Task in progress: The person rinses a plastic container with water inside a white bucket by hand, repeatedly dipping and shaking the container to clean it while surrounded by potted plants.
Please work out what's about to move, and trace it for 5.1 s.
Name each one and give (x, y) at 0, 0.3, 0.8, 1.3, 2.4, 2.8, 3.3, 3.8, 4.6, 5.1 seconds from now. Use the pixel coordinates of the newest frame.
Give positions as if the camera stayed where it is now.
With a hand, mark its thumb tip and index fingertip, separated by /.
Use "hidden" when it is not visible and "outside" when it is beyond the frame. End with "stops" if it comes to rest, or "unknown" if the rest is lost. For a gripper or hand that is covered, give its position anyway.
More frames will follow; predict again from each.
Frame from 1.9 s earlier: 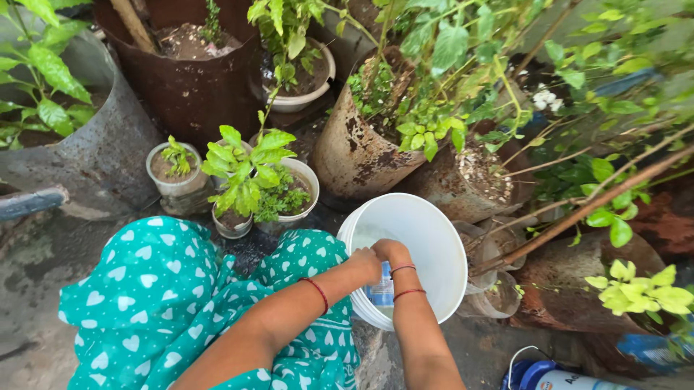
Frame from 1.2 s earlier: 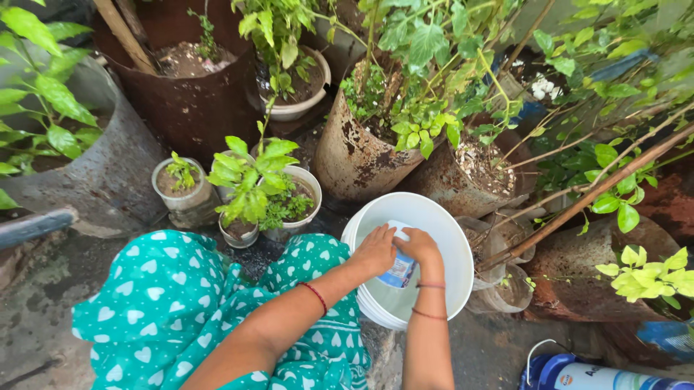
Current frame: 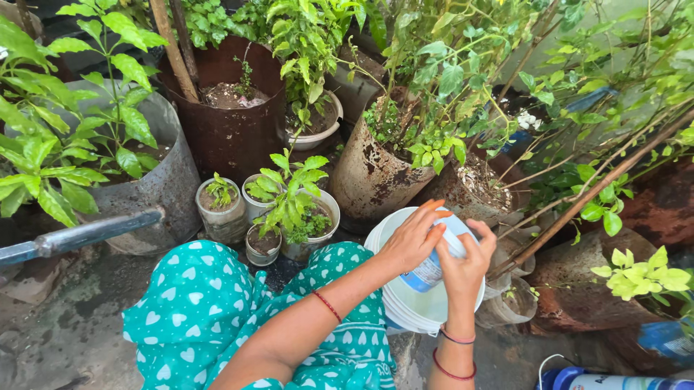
small white plastic container with blue label: (436, 253) (455, 229) (492, 183) (328, 183) (340, 132) (342, 212) (425, 217) (323, 134) (414, 284) (404, 288)
left hand: (441, 228)/(446, 212) (462, 223)/(474, 196) (487, 234)/(538, 209) (317, 144)/(324, 143) (331, 71)/(340, 71) (331, 174)/(342, 164) (412, 253)/(441, 227) (314, 76)/(312, 81) (400, 271)/(403, 267) (389, 282)/(388, 277)
right hand: (439, 241)/(453, 233) (456, 237)/(470, 240) (463, 191)/(498, 178) (323, 165)/(328, 142) (335, 90)/(344, 61) (338, 190)/(352, 188) (397, 249)/(432, 257) (316, 88)/(326, 69) (405, 264)/(405, 255) (392, 262)/(390, 262)

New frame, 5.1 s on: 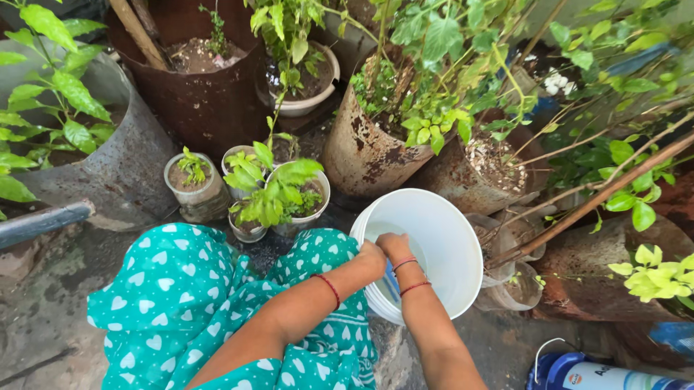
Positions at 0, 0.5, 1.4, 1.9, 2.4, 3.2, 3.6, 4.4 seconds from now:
small white plastic container with blue label: (391, 277) (402, 254) (462, 375) (414, 209) (402, 271) (394, 271) (402, 253) outside
left hand: (374, 272)/(375, 265) (383, 260)/(389, 244) outside (404, 158)/(398, 140) (388, 262)/(390, 244) (387, 267)/(386, 247) (402, 244)/(405, 220) outside
right hand: (380, 248)/(379, 247) (399, 238)/(398, 234) outside (406, 164)/(415, 154) (392, 244)/(395, 236) (387, 243)/(384, 236) (405, 244)/(416, 240) outside

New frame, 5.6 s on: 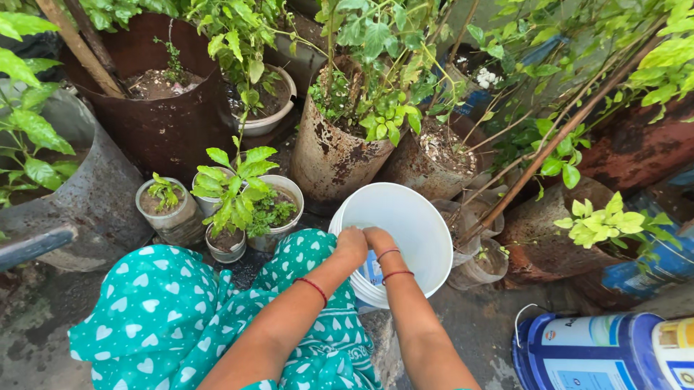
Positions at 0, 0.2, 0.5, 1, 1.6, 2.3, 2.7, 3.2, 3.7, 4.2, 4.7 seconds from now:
small white plastic container with blue label: (372, 266) (370, 269) (366, 266) (386, 210) (493, 294) (374, 224) (371, 260) (373, 241) (448, 234) (399, 179) (379, 243)
left hand: (359, 246)/(357, 242) (354, 254)/(353, 251) (356, 247)/(357, 229) (382, 211)/(380, 187) (465, 364)/(512, 331) (367, 195)/(370, 181) (360, 245)/(359, 241) (372, 231)/(369, 209) (439, 261)/(455, 227) (400, 133)/(408, 112) (375, 220)/(371, 206)
right hand: (356, 242)/(360, 240) (349, 235)/(351, 236) (353, 238)/(356, 238) (382, 218)/(387, 207) (448, 339)/(512, 326) (379, 202)/(392, 194) (360, 243)/(357, 238) (372, 233)/(372, 225) (439, 244)/(465, 249) (411, 144)/(429, 130) (373, 228)/(377, 217)

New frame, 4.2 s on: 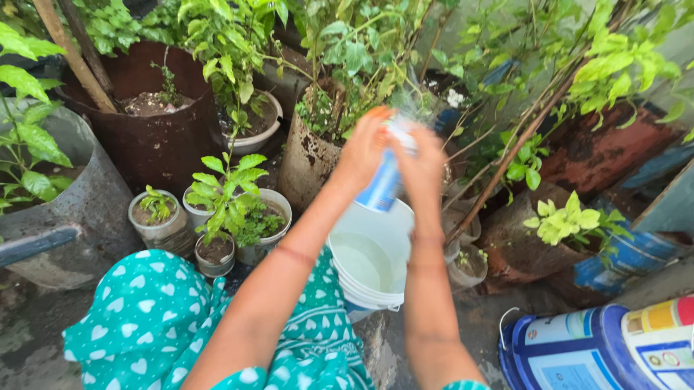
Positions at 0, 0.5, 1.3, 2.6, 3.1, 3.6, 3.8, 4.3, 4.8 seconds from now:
small white plastic container with blue label: (385, 171) (370, 247) (364, 272) (384, 170) (368, 263) (364, 274) (367, 272) (367, 237) (420, 204)
left hand: (383, 130)/(389, 114) (366, 226)/(361, 213) (352, 254)/(350, 238) (378, 138)/(380, 124) (363, 251)/(359, 244) (354, 258)/(351, 253) (355, 257)/(354, 252) (367, 231)/(364, 217) (412, 222)/(430, 204)
right hand: (393, 142)/(408, 130) (364, 232)/(367, 222) (350, 246)/(351, 246) (381, 150)/(391, 136) (365, 254)/(360, 242) (352, 252)/(352, 251) (360, 255)/(353, 252) (369, 235)/(370, 226) (406, 216)/(426, 215)

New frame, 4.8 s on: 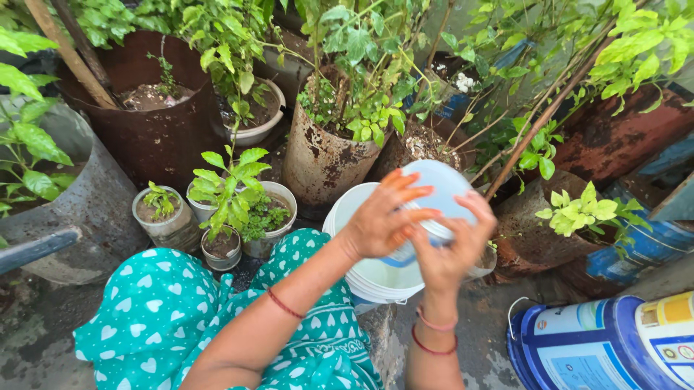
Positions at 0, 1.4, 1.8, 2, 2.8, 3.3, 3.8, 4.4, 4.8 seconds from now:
small white plastic container with blue label: (426, 209) (367, 259) (366, 263) (363, 255) (435, 188) (378, 188) (369, 260) (362, 270) (364, 265)
left hand: (418, 229)/(437, 209) (353, 251)/(351, 249) (351, 250)/(350, 248) (354, 244)/(355, 238) (422, 216)/(438, 188) (363, 148)/(364, 148) (355, 250)/(352, 246) (351, 264)/(351, 262) (352, 258)/(351, 253)
right hand: (412, 222)/(433, 221) (362, 249)/(354, 240) (358, 244)/(355, 235) (360, 240)/(361, 231) (413, 204)/(438, 209) (370, 157)/(380, 146) (361, 246)/(355, 236) (348, 249)/(350, 248) (356, 248)/(351, 244)

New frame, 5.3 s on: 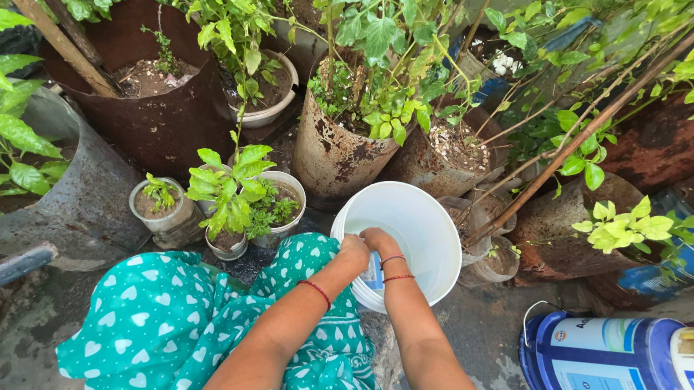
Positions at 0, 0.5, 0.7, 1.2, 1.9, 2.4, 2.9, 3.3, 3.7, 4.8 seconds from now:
small white plastic container with blue label: (372, 269) (381, 236) (390, 230) (421, 240) (405, 163) (391, 216) (468, 268) (392, 173) (397, 235) (378, 276)
left hand: (361, 266)/(358, 254) (380, 235)/(378, 212) (388, 226)/(388, 199) (414, 243)/(422, 210) (386, 129)/(397, 106) (376, 189)/(382, 170) (442, 274)/(458, 217) (392, 126)/(395, 103) (384, 195)/(383, 170) (370, 257)/(369, 244)
right hand: (364, 246)/(359, 239) (381, 238)/(381, 226) (392, 228)/(403, 220) (417, 239)/(433, 239) (399, 151)/(416, 132) (389, 211)/(408, 217) (458, 286)/(498, 294) (385, 154)/(403, 142) (401, 221)/(425, 217) (369, 251)/(372, 249)

